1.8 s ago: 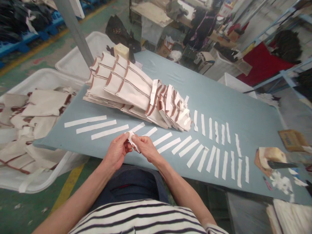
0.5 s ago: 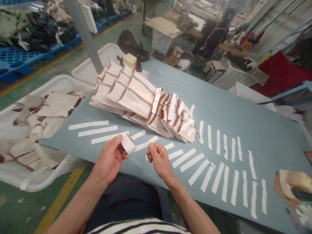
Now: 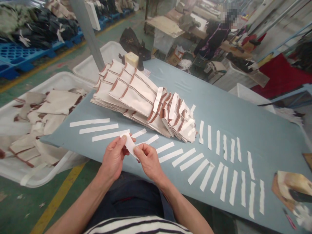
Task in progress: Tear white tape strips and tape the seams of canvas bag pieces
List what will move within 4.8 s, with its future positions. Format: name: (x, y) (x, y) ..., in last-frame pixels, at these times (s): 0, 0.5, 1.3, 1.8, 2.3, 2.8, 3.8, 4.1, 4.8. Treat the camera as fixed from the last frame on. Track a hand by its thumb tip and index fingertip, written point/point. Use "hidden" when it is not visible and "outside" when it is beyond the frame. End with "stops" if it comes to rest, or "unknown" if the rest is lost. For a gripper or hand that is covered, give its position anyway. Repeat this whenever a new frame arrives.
white tape strip: (131, 146) (128, 147) (132, 151) (137, 153) (141, 154) (127, 154) (112, 151) (120, 152) (137, 149)
left hand: (130, 136)/(131, 137) (129, 136)/(133, 137) (138, 161)/(135, 172) (142, 163)/(138, 173) (144, 163)/(142, 172) (121, 152)/(125, 146) (109, 139)/(110, 147) (114, 144)/(114, 150) (136, 142)/(135, 147)
right hand: (133, 146)/(136, 157) (140, 154)/(137, 158) (129, 146)/(130, 154) (134, 146)/(138, 155) (141, 141)/(139, 150) (134, 149)/(128, 148) (110, 147)/(117, 158) (112, 156)/(120, 144) (136, 142)/(135, 150)

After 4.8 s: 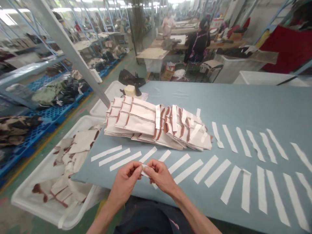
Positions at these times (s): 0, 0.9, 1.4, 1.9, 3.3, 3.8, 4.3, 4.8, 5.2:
white tape strip: (146, 172) (143, 165) (154, 171) (165, 165) hidden hidden outside outside outside
cream canvas bag piece with brown trim: (138, 118) (138, 118) (144, 115) (108, 115) hidden hidden outside outside outside
left hand: (142, 166)/(144, 171) (123, 123)/(125, 120) (140, 103)/(138, 103) (107, 104)/(110, 105) unknown
right hand: (142, 166)/(145, 173) (142, 159)/(145, 169) (154, 165)/(154, 173) (165, 157)/(165, 166) (102, 205)/(111, 205) unknown

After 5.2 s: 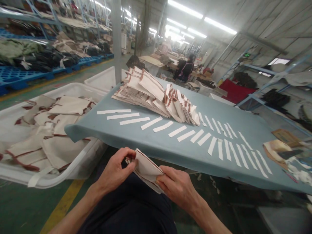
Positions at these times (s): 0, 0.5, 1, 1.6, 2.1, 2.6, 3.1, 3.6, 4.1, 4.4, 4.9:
white tape strip: (154, 179) (147, 191) (151, 155) (152, 155) (144, 160) (144, 162) (155, 160) (140, 166) (141, 164) (142, 165) (139, 166)
cream canvas bag piece with brown trim: (147, 171) (140, 178) (144, 171) (148, 174) (137, 176) (136, 176) (141, 175) (134, 175) (136, 174) (136, 175) (137, 177)
left hand: (135, 160)/(136, 159) (138, 161)/(136, 170) (142, 166)/(142, 171) (150, 165)/(146, 172) (140, 163)/(136, 175) (139, 164)/(134, 176) (143, 160)/(140, 175) (137, 154)/(134, 171) (136, 152)/(140, 167) (140, 158)/(139, 170) (138, 163)/(137, 170)
right hand: (158, 177)/(159, 183) (151, 185)/(152, 191) (144, 163)/(147, 155) (146, 163)/(149, 154) (139, 165)/(143, 157) (137, 169)/(142, 161) (153, 160)/(152, 165) (142, 162)/(142, 171) (143, 161)/(142, 170) (142, 162)/(143, 171) (140, 165)/(141, 171)

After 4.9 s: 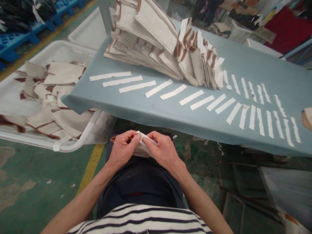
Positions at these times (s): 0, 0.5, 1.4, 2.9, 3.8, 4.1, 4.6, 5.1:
white tape strip: (143, 138) (147, 142) (157, 167) (158, 164) (161, 172) (159, 169) (163, 168) (168, 161)
cream canvas bag piece with brown trim: (140, 149) (142, 148) (151, 160) (148, 158) (150, 168) (148, 167) (152, 167) (157, 161)
left hand: (141, 135)/(141, 142) (138, 134)/(138, 140) (150, 147)/(142, 156) (145, 150)/(152, 147) (152, 158)/(142, 165) (149, 143)/(145, 164) (152, 151)/(142, 160) (147, 148)/(136, 157)
right hand: (144, 138)/(145, 143) (151, 146)/(156, 157) (146, 149)/(158, 151) (150, 142)/(154, 148) (160, 151)/(155, 154) (158, 149)/(153, 151) (156, 148)/(154, 149) (161, 131)/(161, 142)

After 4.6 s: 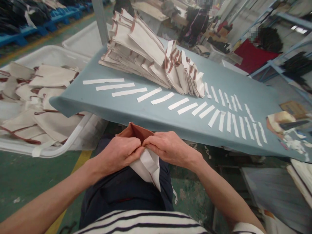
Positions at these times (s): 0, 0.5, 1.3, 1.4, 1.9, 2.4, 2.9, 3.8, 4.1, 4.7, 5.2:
white tape strip: (152, 164) (156, 157) (143, 137) (142, 137) (167, 147) hidden hidden hidden hidden hidden hidden
cream canvas bag piece with brown trim: (142, 163) (146, 157) (142, 155) (141, 158) (145, 156) (144, 154) (144, 152) (134, 153) (143, 149) (150, 153) (142, 149)
left hand: (142, 148)/(133, 157) (137, 146)/(127, 154) (156, 159)/(139, 161) (157, 165)/(137, 160) (134, 118)/(131, 142) (148, 133)/(144, 137) (149, 134)/(146, 138) (134, 128)/(130, 136) (135, 128)/(137, 137) (143, 133)/(146, 133) (142, 135)/(136, 144)
right hand: (146, 145)/(144, 148) (150, 130)/(150, 140) (142, 156)/(150, 162) (140, 157)/(147, 161) (159, 131)/(163, 137) (157, 127)/(155, 129) (148, 130)/(151, 133) (141, 131)/(139, 133) (147, 132)/(148, 133) (151, 134)/(150, 135) (148, 138)/(148, 139)

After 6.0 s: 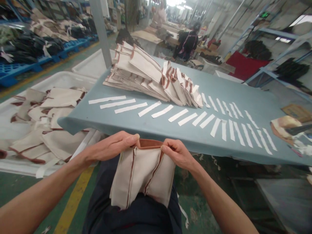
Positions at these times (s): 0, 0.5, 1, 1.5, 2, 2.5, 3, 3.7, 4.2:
cream canvas bag piece with brown trim: (143, 174) (142, 177) (127, 181) (139, 179) (149, 176) (147, 170) (143, 175) (139, 175) (144, 172)
left hand: (141, 137)/(135, 155) (142, 156)/(142, 158) (142, 152)/(136, 161) (146, 149)/(142, 156) (144, 155)/(156, 153) (152, 153)/(149, 160) (150, 151)/(144, 160) (146, 140)/(134, 147) (152, 148)/(143, 153)
right hand: (159, 146)/(167, 154) (155, 143)/(158, 149) (138, 157)/(144, 154) (140, 159)/(156, 155) (156, 146)/(161, 155) (154, 152)/(155, 160) (149, 152)/(149, 153) (152, 146)/(157, 155) (157, 143)/(159, 152)

